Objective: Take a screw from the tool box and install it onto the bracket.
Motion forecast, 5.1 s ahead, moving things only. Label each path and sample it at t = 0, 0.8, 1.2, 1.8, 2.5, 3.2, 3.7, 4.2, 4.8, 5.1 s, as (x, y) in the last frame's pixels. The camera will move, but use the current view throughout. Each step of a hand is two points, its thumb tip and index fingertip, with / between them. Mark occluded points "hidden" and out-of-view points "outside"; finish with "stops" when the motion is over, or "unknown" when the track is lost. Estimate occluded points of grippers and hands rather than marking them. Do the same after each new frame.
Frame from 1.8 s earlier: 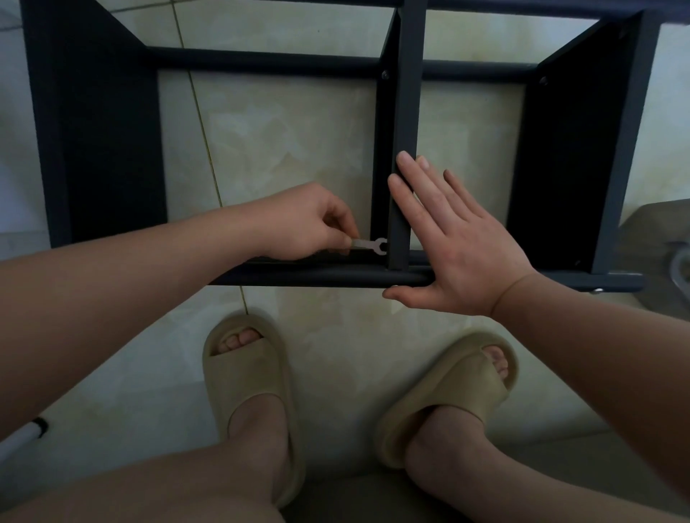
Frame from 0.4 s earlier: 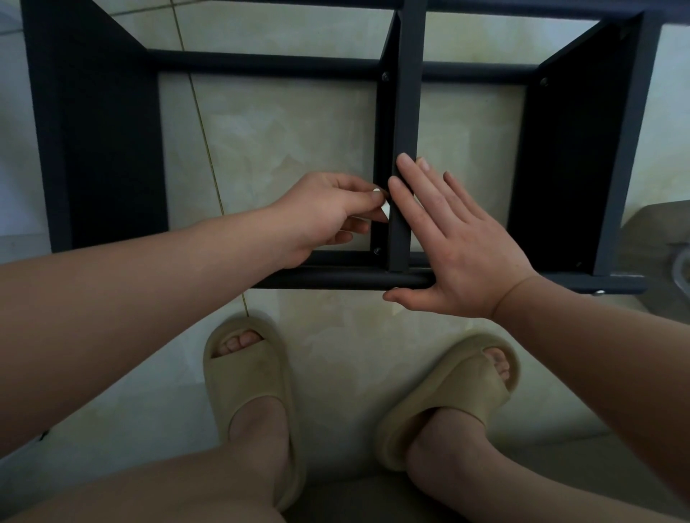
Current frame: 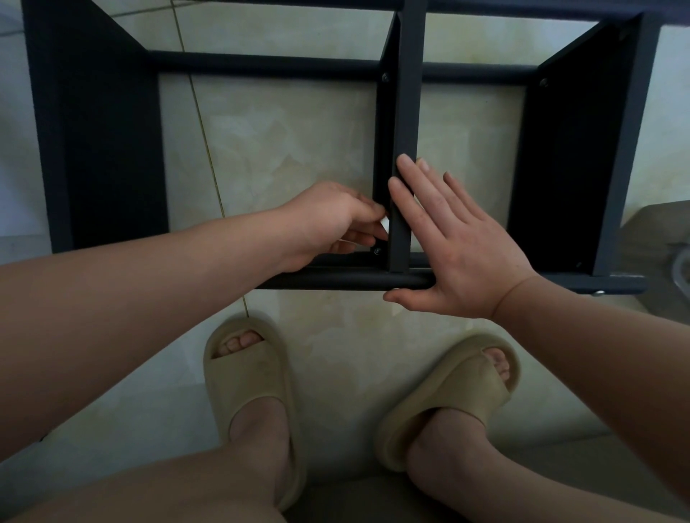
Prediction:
small silver wrench: (384, 223) (382, 229) (377, 235) (373, 245) (380, 227) (384, 212) (384, 221) (383, 226) (382, 230) (379, 234)
left hand: (382, 210)/(386, 217) (377, 217)/(383, 226) (365, 226)/(373, 234) (358, 248)/(366, 254) (372, 219)/(381, 222) (385, 197)/(386, 200) (385, 206)/(389, 212) (383, 214)/(386, 223) (378, 218)/(385, 229) (370, 223)/(377, 231)

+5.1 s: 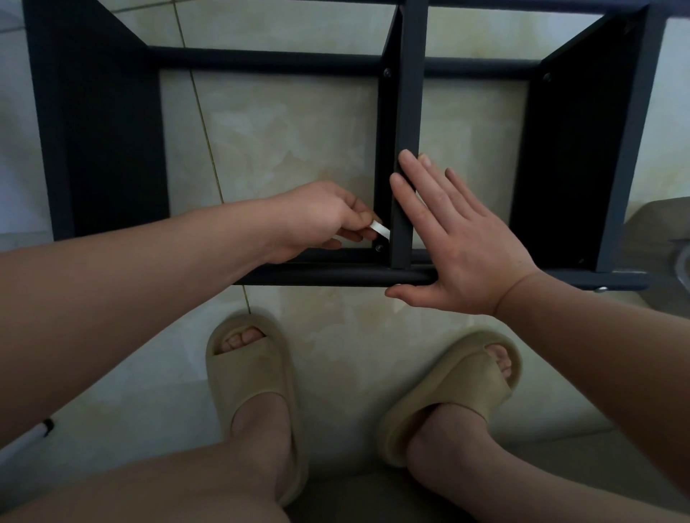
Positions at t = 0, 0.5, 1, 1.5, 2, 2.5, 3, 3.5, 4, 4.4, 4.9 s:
small silver wrench: (381, 230) (375, 238) (374, 243) (314, 147) outside outside (348, 206) (370, 361) (357, 347) (378, 345) (382, 423)
black three-tier shelf rack: (397, 143) (397, 143) (397, 143) (397, 143) (392, 166) (401, 160) (429, 272) (437, 309) (442, 321) (431, 332) (425, 354)
left hand: (371, 220)/(379, 227) (359, 236)/(367, 242) (355, 247)/(363, 254) (309, 135)/(320, 146) outside outside (281, 190)/(303, 185) (309, 365)/(331, 347) (289, 342)/(312, 349) (344, 330)/(349, 330) (336, 406)/(362, 419)
right hand: (385, 281)/(402, 172) (384, 281)/(403, 172) (386, 280)/(403, 173) (403, 277)/(401, 162) (440, 9)/outside outside (577, 311)/(535, 228) (511, 413)/(514, 374) (451, 476)/(496, 247) (425, 492)/(452, 281) outside/(465, 316)

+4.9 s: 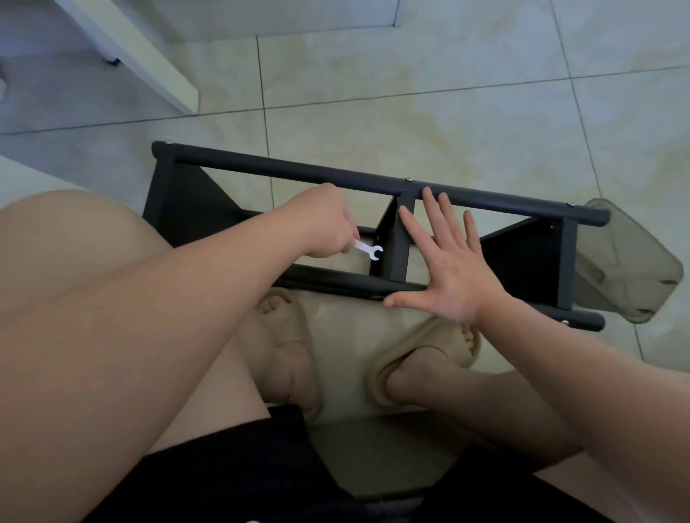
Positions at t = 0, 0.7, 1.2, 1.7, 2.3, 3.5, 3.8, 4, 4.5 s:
small silver wrench: (368, 249) (382, 244) (388, 243) (389, 241) (386, 252) (379, 267) (380, 269) (376, 267) (387, 241)
left hand: (347, 240)/(359, 244) (384, 231)/(386, 231) (388, 232)/(393, 231) (386, 228)/(392, 232) (378, 241)/(386, 249) (365, 262)/(369, 273) (363, 266)/(367, 272) (359, 249)/(372, 261) (389, 231)/(389, 230)

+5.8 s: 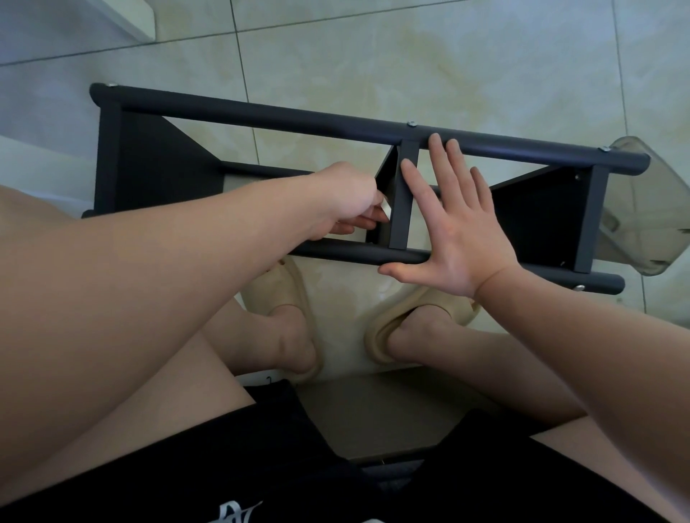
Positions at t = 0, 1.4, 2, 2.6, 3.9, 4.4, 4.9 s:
small silver wrench: (386, 209) (378, 225) (382, 221) (385, 205) (384, 210) (382, 214) (379, 222)
left hand: (376, 193)/(386, 203) (359, 220)/(366, 232) (369, 206)/(380, 214) (382, 184)/(384, 185) (375, 198)/(384, 206) (367, 200)/(377, 210) (360, 214)/(369, 228)

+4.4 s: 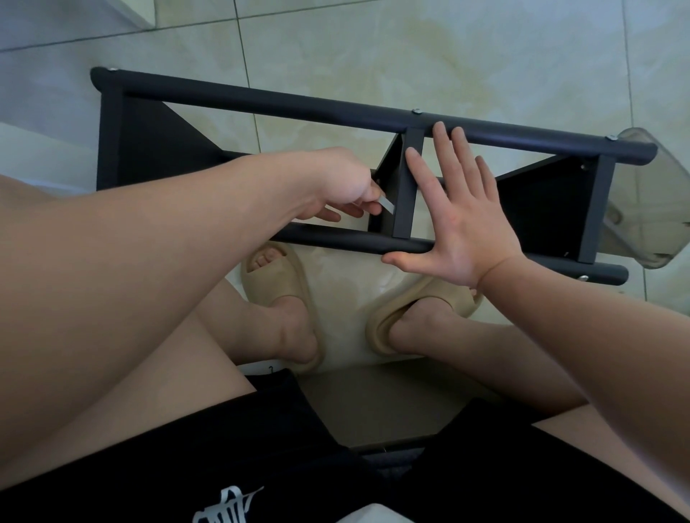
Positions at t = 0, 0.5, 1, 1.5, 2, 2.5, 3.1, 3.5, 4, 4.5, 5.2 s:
small silver wrench: (386, 204) (382, 211) (382, 219) (382, 207) (385, 194) (391, 179) (391, 188) (390, 197) (386, 202) (385, 206) (382, 218)
left hand: (371, 190)/(381, 200) (364, 203)/(373, 218) (369, 214)/(369, 216) (362, 196)/(378, 204) (387, 170)/(387, 174) (386, 164)/(389, 168) (389, 171)/(391, 179) (383, 183)/(389, 193) (375, 188)/(383, 197) (369, 196)/(379, 205) (364, 215)/(371, 225)

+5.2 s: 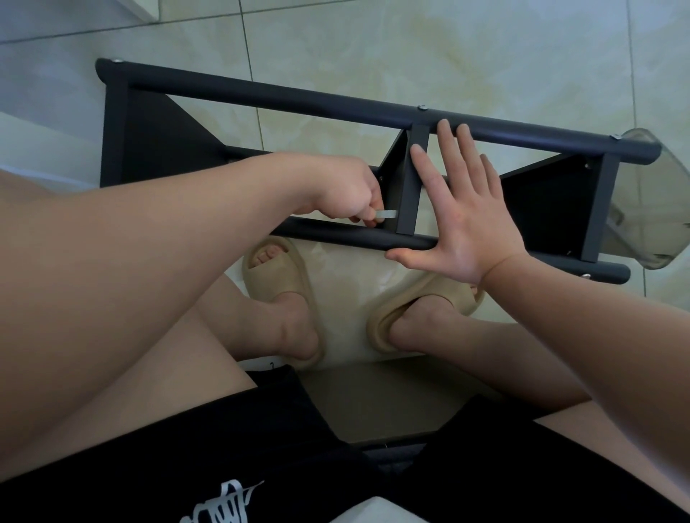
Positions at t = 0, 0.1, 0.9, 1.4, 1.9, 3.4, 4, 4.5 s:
small silver wrench: (386, 215) (386, 216) (394, 187) (396, 179) (394, 190) (387, 206) (385, 215) (367, 112)
black three-tier shelf rack: (405, 181) (405, 182) (406, 181) (407, 181) (406, 181) (405, 181) (404, 181) (390, 118)
left hand: (368, 212)/(375, 221) (367, 215)/(374, 221) (393, 181)/(398, 179) (389, 163)/(399, 169) (389, 176)/(395, 186) (369, 199)/(383, 207) (367, 216)/(379, 223) (334, 108)/(335, 119)
right hand: (385, 246)/(420, 144) (385, 245)/(420, 145) (386, 245)/(421, 145) (385, 245)/(420, 145) (386, 245)/(421, 146) (385, 244)/(421, 144) (388, 245)/(421, 145) (392, 170)/(405, 58)

